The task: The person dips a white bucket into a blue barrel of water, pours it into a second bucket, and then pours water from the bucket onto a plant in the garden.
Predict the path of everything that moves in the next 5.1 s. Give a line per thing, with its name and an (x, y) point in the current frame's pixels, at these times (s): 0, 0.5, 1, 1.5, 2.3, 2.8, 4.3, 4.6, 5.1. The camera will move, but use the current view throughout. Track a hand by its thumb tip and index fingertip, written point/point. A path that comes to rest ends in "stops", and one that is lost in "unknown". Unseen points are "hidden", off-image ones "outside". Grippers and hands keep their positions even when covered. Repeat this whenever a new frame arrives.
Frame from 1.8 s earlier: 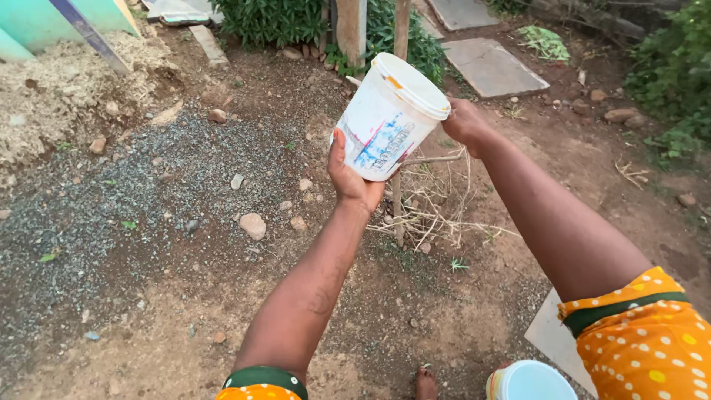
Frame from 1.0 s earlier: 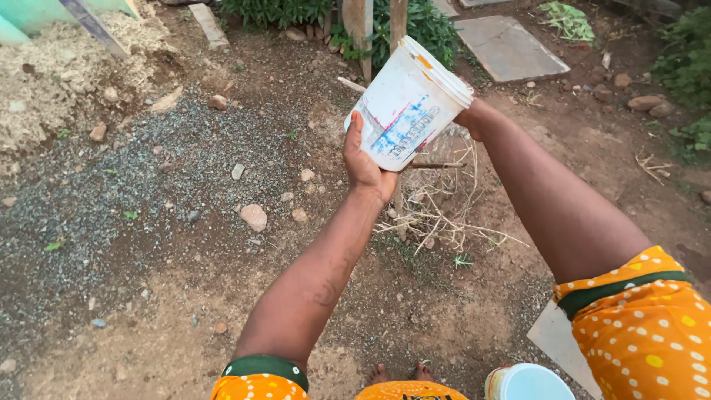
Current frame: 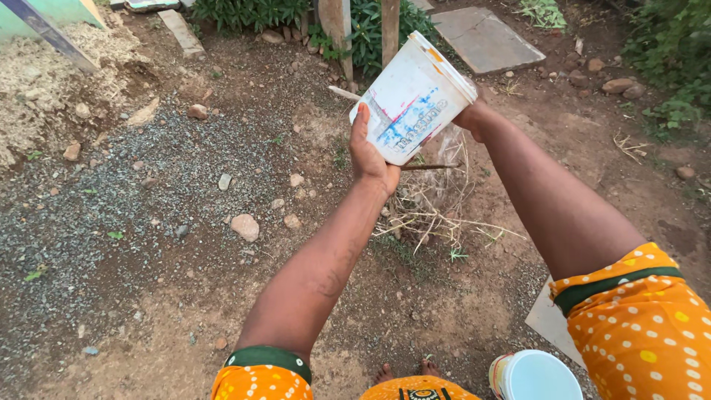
small white printed bucket: (412, 100) (409, 98) (400, 91) (399, 86) (403, 83) (402, 82) (398, 76) (397, 71) (395, 66)
left hand: (358, 106)/(382, 94) (356, 107)/(377, 96) (347, 97)/(369, 85) (346, 93)/(366, 82) (351, 87)/(366, 79) (350, 86)/(361, 77) (348, 79)/(348, 75) (347, 73)/(345, 70) (345, 68)/(343, 66)
right hand: (428, 99)/(435, 89) (429, 91)/(428, 91) (417, 93)/(419, 90) (416, 92)/(419, 90) (420, 89)/(421, 90) (416, 93)/(418, 89) (408, 93)/(411, 86) (409, 91)/(407, 86) (410, 83)/(409, 86)

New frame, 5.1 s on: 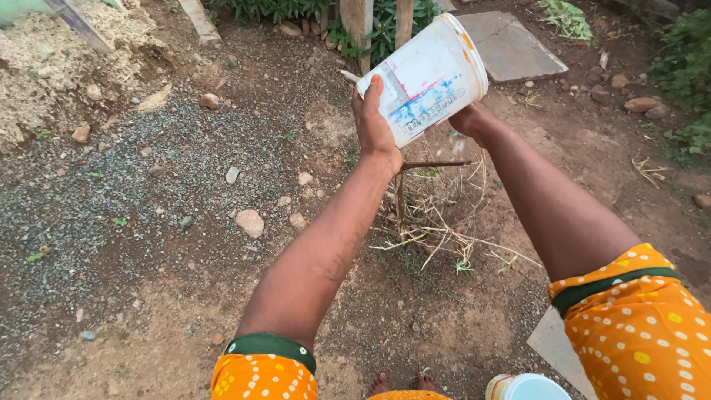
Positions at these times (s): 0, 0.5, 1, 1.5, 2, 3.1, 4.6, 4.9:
small white printed bucket: (423, 80) (421, 81) (417, 84) (411, 92) (410, 93) (402, 96) (423, 99) (427, 101)
left hand: (373, 82)/(369, 77) (371, 75)/(370, 70) (367, 80)/(359, 76) (360, 88)/(360, 83) (358, 89)/(357, 83) (355, 92)/(340, 84) (382, 94)/(347, 79) (387, 96)/(350, 80)
right hand: (437, 98)/(434, 100) (435, 101)/(432, 93) (437, 105)/(433, 101) (427, 115)/(425, 108) (431, 111)/(428, 108) (417, 118)/(414, 112) (430, 124)/(430, 110) (432, 126)/(432, 111)

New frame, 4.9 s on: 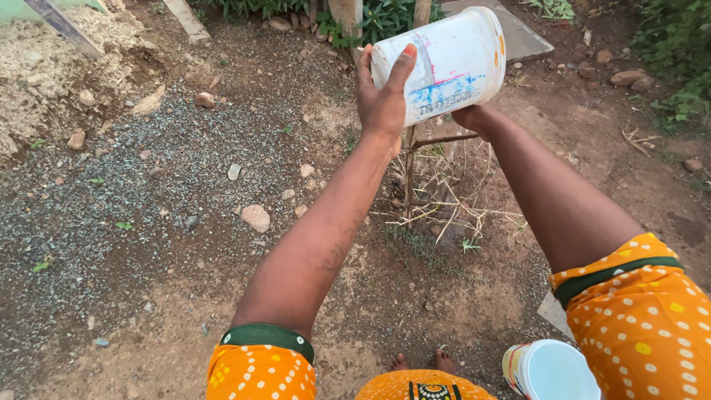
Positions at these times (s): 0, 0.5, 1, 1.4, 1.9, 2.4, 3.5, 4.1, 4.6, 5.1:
small white printed bucket: (439, 67) (437, 73) (443, 109) (534, 160) (655, 268) (679, 346) (550, 385) (535, 381) (537, 378) (534, 376)
left hand: (410, 54)/(365, 49) (408, 63)/(370, 55) (392, 105)/(406, 97) (476, 159)/(494, 153) (591, 248)/(569, 242) (626, 312)/(605, 285) (556, 383)/(554, 337) (563, 393)/(562, 345) (567, 389)/(562, 342) (559, 389)/(552, 340)
right hand: (441, 95)/(439, 82) (448, 101)/(440, 93) (480, 124)/(485, 99) (575, 175)/(571, 149) (686, 302)/(687, 285) (685, 369)/(699, 358) (549, 397)/(558, 396) (542, 389)/(551, 393) stops

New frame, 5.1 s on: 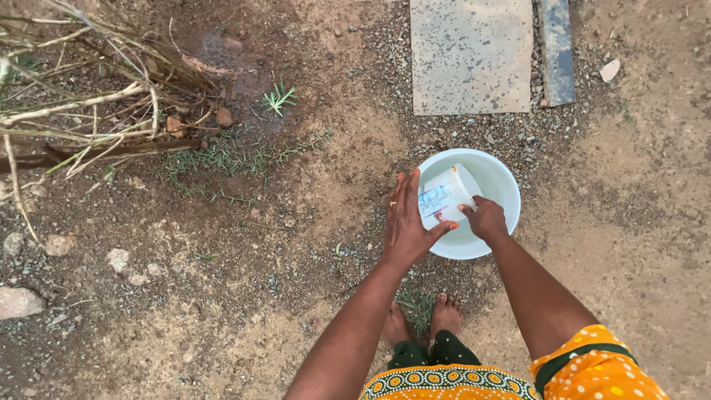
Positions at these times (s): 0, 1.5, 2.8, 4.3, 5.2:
small white printed bucket: (448, 197) (162, 219) hidden hidden hidden
left hand: (455, 231)/(415, 171) (117, 302)/(51, 241) unknown
right hand: (459, 206)/(473, 200) (196, 252)/(204, 183) unknown

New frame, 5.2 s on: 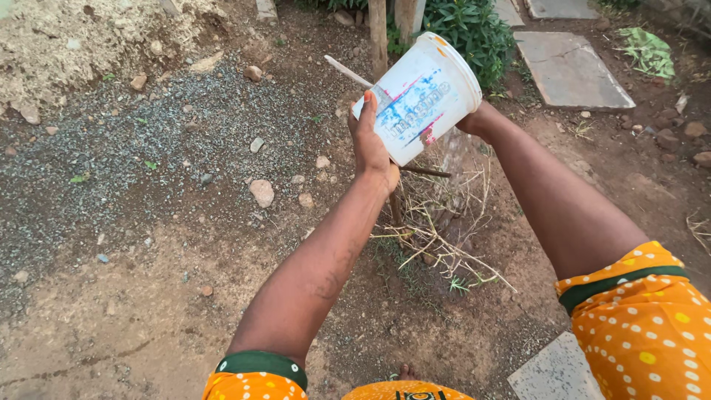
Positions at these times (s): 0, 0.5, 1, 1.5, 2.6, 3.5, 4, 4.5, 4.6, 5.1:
small white printed bucket: (419, 99) (414, 100) (403, 101) (398, 102) (404, 100) (406, 95) (404, 92) (405, 90) stops
left hand: (366, 95)/(372, 95) (362, 94)/(370, 95) (350, 93)/(360, 96) (347, 92)/(353, 97) (352, 88)/(349, 91) (355, 83)/(336, 93) (355, 79)/(334, 91) (360, 77)/(334, 91) (362, 78)/(333, 91) (367, 75)/(342, 81)
right hand: (434, 109)/(428, 104) (434, 110)/(426, 102) (424, 104)/(414, 98) (419, 116)/(409, 108) (421, 118)/(411, 109) (424, 113)/(415, 110) (419, 116)/(409, 111) (418, 115)/(409, 110) (421, 114)/(411, 109) (425, 113)/(416, 107)

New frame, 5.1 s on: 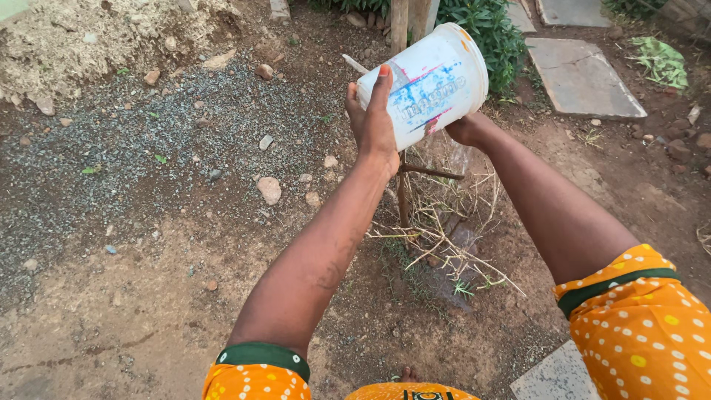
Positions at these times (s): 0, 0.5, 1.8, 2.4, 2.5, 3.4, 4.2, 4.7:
small white printed bucket: (424, 87) (427, 85) (434, 80) (427, 80) (425, 81) (429, 110) (397, 171) (462, 257)
left hand: (385, 73)/(358, 79) (389, 69)/(360, 75) (407, 66)/(354, 72) (404, 68)/(345, 64) (403, 67)/(343, 62) (419, 97)/(355, 79) (357, 160)/(345, 159) (423, 242)/(422, 235)
right hand: (438, 114)/(428, 108) (440, 115)/(432, 108) (439, 120)/(434, 113) (425, 125)/(418, 117) (420, 126)/(413, 119) (425, 140)/(415, 129) (462, 192)/(486, 151) (515, 288)/(530, 238)

